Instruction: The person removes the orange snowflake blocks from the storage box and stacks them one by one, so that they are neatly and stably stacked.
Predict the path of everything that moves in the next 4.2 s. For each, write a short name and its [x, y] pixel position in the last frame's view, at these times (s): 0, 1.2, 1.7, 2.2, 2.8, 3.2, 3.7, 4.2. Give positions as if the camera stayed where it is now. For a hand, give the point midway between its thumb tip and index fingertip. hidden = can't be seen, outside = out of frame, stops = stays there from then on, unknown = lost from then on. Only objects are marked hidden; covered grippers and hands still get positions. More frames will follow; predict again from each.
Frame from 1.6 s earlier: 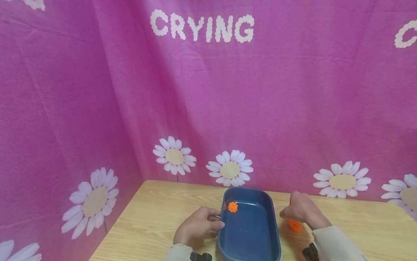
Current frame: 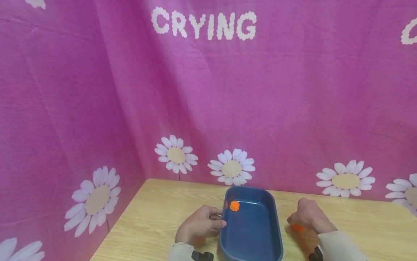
right hand: [294, 216] [285, 202] [277, 198] [268, 195] [261, 194] [255, 195] [250, 195] [246, 199]

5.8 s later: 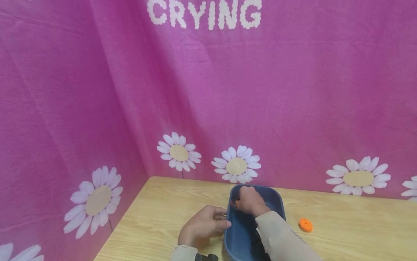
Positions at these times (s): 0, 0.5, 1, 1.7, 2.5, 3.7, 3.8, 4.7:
right hand: [238, 202] [239, 200] [239, 201] [242, 203] [247, 199] [265, 202] [266, 202] [283, 207]

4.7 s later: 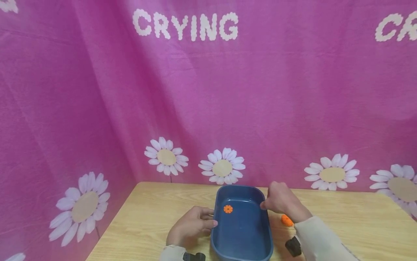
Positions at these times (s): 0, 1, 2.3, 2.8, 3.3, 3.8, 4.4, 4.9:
right hand: [265, 203] [283, 208] [285, 212] [286, 211] [286, 208] [278, 205] [268, 199] [260, 197]

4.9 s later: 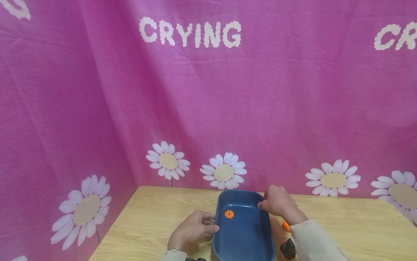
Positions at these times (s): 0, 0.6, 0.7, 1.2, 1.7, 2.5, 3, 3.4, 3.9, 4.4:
right hand: [261, 202] [251, 199] [250, 199] [244, 200] [239, 202] [233, 207] [230, 209] stops

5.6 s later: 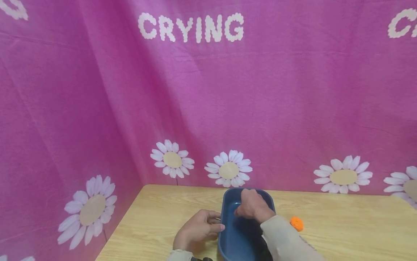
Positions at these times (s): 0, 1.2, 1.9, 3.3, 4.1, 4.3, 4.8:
right hand: [240, 206] [250, 207] [263, 207] [289, 212] [292, 214] stops

